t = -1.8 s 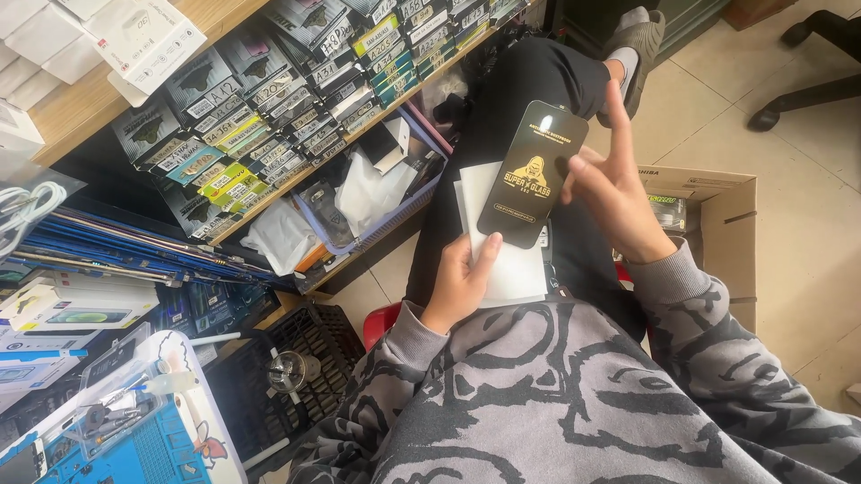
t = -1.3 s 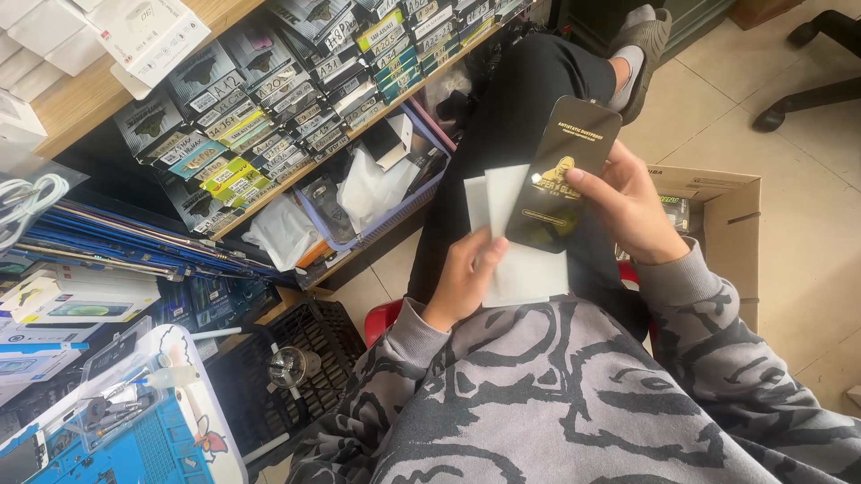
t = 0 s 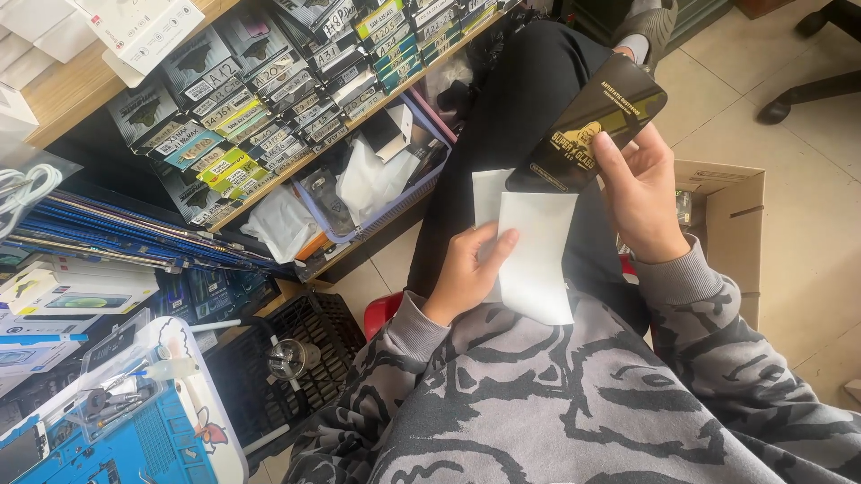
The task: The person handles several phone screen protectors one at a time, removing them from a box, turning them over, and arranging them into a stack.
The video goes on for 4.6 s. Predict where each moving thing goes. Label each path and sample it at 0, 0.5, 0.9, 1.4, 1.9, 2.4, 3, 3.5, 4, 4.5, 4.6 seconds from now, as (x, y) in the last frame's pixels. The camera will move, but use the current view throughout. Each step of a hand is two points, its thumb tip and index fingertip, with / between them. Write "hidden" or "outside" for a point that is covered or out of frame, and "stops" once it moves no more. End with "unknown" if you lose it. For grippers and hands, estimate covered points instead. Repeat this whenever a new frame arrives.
black and gold screen protector: (587, 137) (549, 169) (544, 164) (561, 140) hidden hidden hidden hidden hidden hidden hidden
white paper sleeve: (535, 255) (535, 254) (533, 252) (540, 223) (585, 192) (730, 246) hidden hidden hidden hidden hidden
white paper sleeve: (487, 202) (488, 198) (484, 196) (490, 204) (508, 218) (519, 232) (521, 233) (514, 236) (517, 237) (520, 255) (520, 255)
left hand: (521, 232)/(527, 237) (516, 223)/(528, 237) (508, 223)/(522, 230) (511, 230)/(502, 256) (505, 227)/(524, 224) (520, 232)/(537, 232) (519, 232)/(539, 225) (520, 238)/(537, 229) (523, 241)/(537, 232) (520, 255)/(539, 252) (518, 254)/(539, 253)
right hand: (597, 131)/(598, 99) (546, 163)/(540, 153) (549, 184)/(572, 95) (568, 160)/(580, 126) (618, 150)/(630, 116) (752, 256)/(751, 242) (667, 285)/(669, 283) (662, 193)/(656, 199) (540, 195)/(540, 165) (546, 204)/(543, 186) (545, 203)/(540, 188)

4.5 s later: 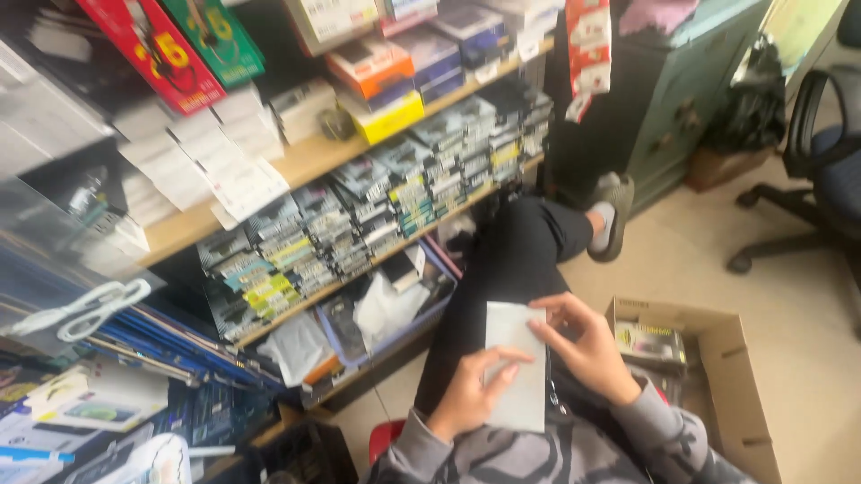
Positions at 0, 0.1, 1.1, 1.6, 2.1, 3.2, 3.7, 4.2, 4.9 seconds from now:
black and gold screen protector: hidden hidden hidden (586, 287) (647, 262) (531, 285) (544, 298) stops
white paper sleeve: (515, 366) (515, 366) (538, 337) (545, 344) (534, 336) (511, 356) (519, 361) stops
white paper sleeve: hidden hidden (510, 309) (518, 315) (505, 306) (485, 298) (498, 303) stops
left hand: (515, 364)/(531, 363) (513, 363)/(531, 364) (532, 348)/(524, 352) (536, 350)/(532, 351) (517, 342)/(525, 323) (496, 319)/(511, 319) (505, 338)/(515, 344) (514, 331)/(521, 339) (513, 326)/(523, 332)
right hand: (534, 323)/(531, 309) (533, 322)/(529, 310) (585, 288)/(570, 296) (610, 279)/(596, 289) (689, 265)/(680, 253) (535, 348)/(506, 324) (565, 303)/(554, 262) (562, 303)/(544, 270) (541, 329)/(516, 303)

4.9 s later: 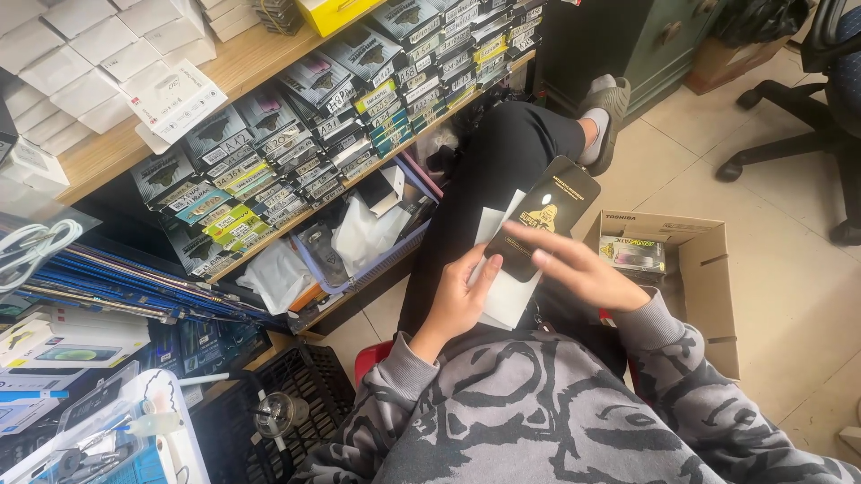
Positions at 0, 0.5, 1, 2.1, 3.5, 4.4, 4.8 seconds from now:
left hand: (503, 253)/(513, 257) (498, 252)/(507, 254) (507, 259)/(510, 257) (492, 258)/(500, 259) (496, 261)/(508, 258) (499, 260)/(515, 256) (503, 272)/(509, 261)
right hand: (534, 254)/(506, 226) (534, 252)/(513, 212) (580, 208)/(579, 161) (581, 213)/(577, 167) (522, 275)/(493, 246) (525, 287)/(497, 253) (569, 221)/(583, 164)

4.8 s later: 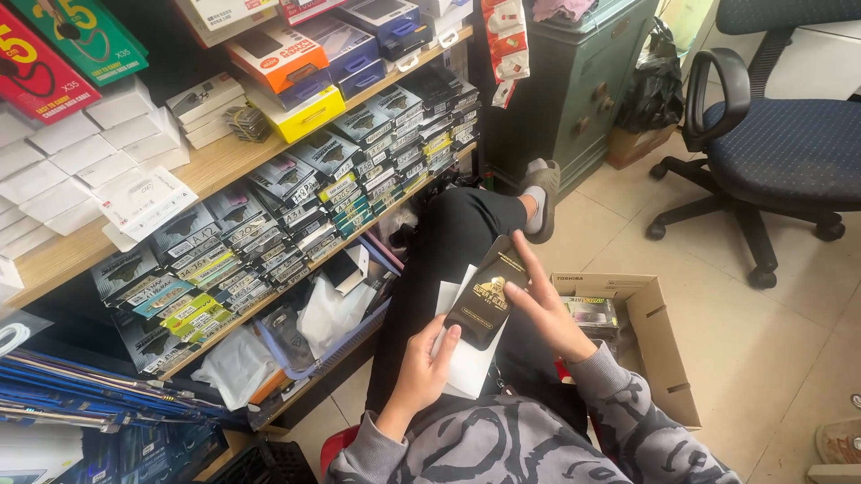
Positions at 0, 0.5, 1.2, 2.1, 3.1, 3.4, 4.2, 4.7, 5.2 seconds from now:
black and gold screen protector: (490, 293) (475, 280) (479, 283) (483, 286) (487, 287) (487, 283) (485, 308) (540, 252) (515, 266)
left hand: (459, 336)/(465, 325) (446, 325)/(453, 311) (445, 322)/(458, 321) (450, 327)/(459, 324) (451, 329)/(465, 323) (449, 323)/(461, 324) (456, 328)/(468, 344) (469, 330)/(472, 345) (472, 328)/(473, 351)
right hand: (508, 284)/(515, 235) (482, 353)/(450, 322) (501, 293)/(507, 234) (507, 288)/(510, 237) (476, 338)/(451, 315) (520, 273)/(548, 221) (489, 294)/(481, 287) (558, 256)/(557, 240) (527, 269)/(523, 262)

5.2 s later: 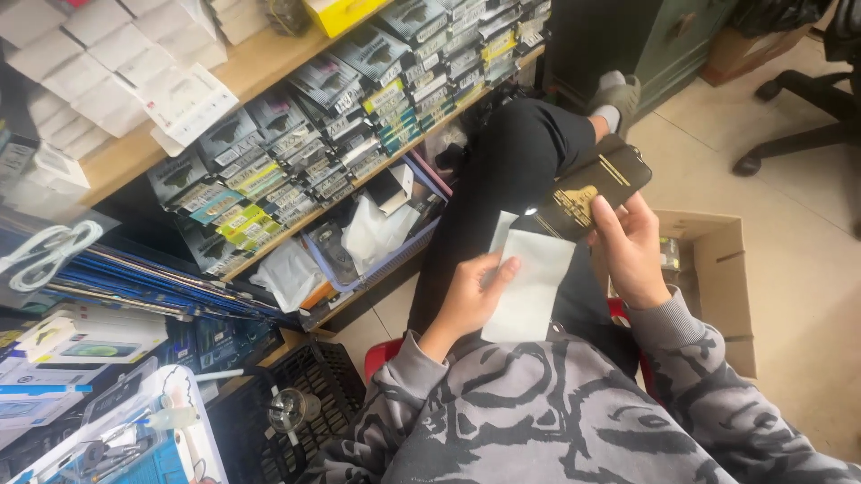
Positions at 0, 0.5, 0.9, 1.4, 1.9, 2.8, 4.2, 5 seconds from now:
black and gold screen protector: (584, 195) (573, 211) (580, 200) (560, 205) hidden hidden hidden hidden
white paper sleeve: (527, 285) (527, 286) (529, 277) (528, 276) (532, 273) (676, 329) hidden hidden
white paper sleeve: (502, 233) (507, 235) (504, 235) (505, 232) (506, 227) (520, 260) (519, 266) (525, 274)
left hand: (528, 262)/(525, 285) (533, 258)/(530, 284) (529, 263)/(518, 294) (528, 261)/(522, 285) (533, 258)/(518, 290) (522, 258)/(538, 251) (520, 268)/(515, 226) (528, 278)/(514, 216)
right hand: (599, 199)/(595, 191) (573, 210)/(569, 210) (581, 208)/(574, 212) (564, 228)/(571, 180) (552, 255)/(554, 235) (685, 328)/(711, 308) (552, 223)/(535, 214) (545, 232)/(541, 247)

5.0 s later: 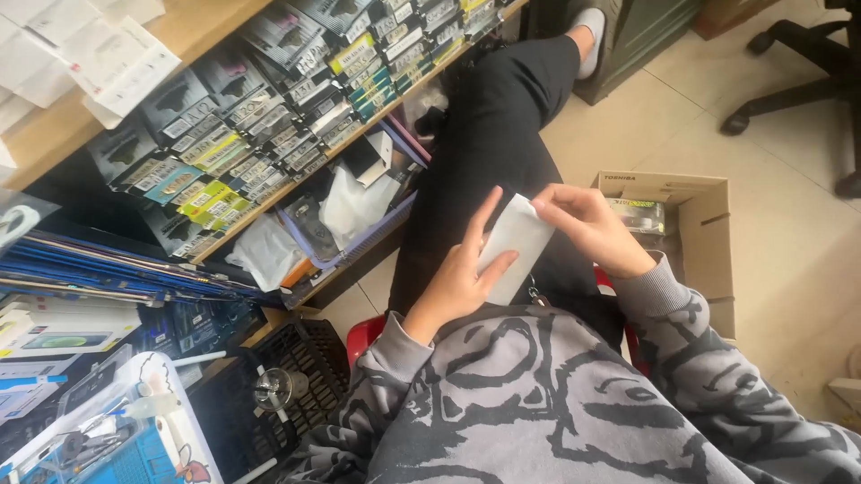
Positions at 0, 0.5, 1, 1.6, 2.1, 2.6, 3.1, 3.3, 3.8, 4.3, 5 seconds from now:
black and gold screen protector: hidden (552, 182) (580, 177) (540, 200) (518, 181) (534, 206) (531, 193) (530, 204) (525, 188) (515, 187) (518, 188)
white paper sleeve: (513, 249) (517, 247) (513, 250) (502, 276) (493, 263) (500, 277) (499, 271) (500, 276) (498, 268) stops
left hand: (516, 253)/(500, 187) (515, 252)/(502, 262) (512, 244)/(511, 254) (513, 244)/(513, 251) (493, 230)/(503, 237) (505, 243)/(507, 256) (501, 239)/(505, 246) (502, 245)/(505, 254) (494, 240)/(501, 246) stops
right hand: (533, 203)/(529, 219) (552, 187)/(543, 194) (621, 152)/(606, 163) (573, 177)/(561, 163) (514, 233)/(478, 223) (558, 188)/(552, 136) (522, 230)/(487, 222) (563, 187)/(546, 144) (527, 234)/(490, 232) (529, 223)/(499, 200) (561, 189)/(550, 139)

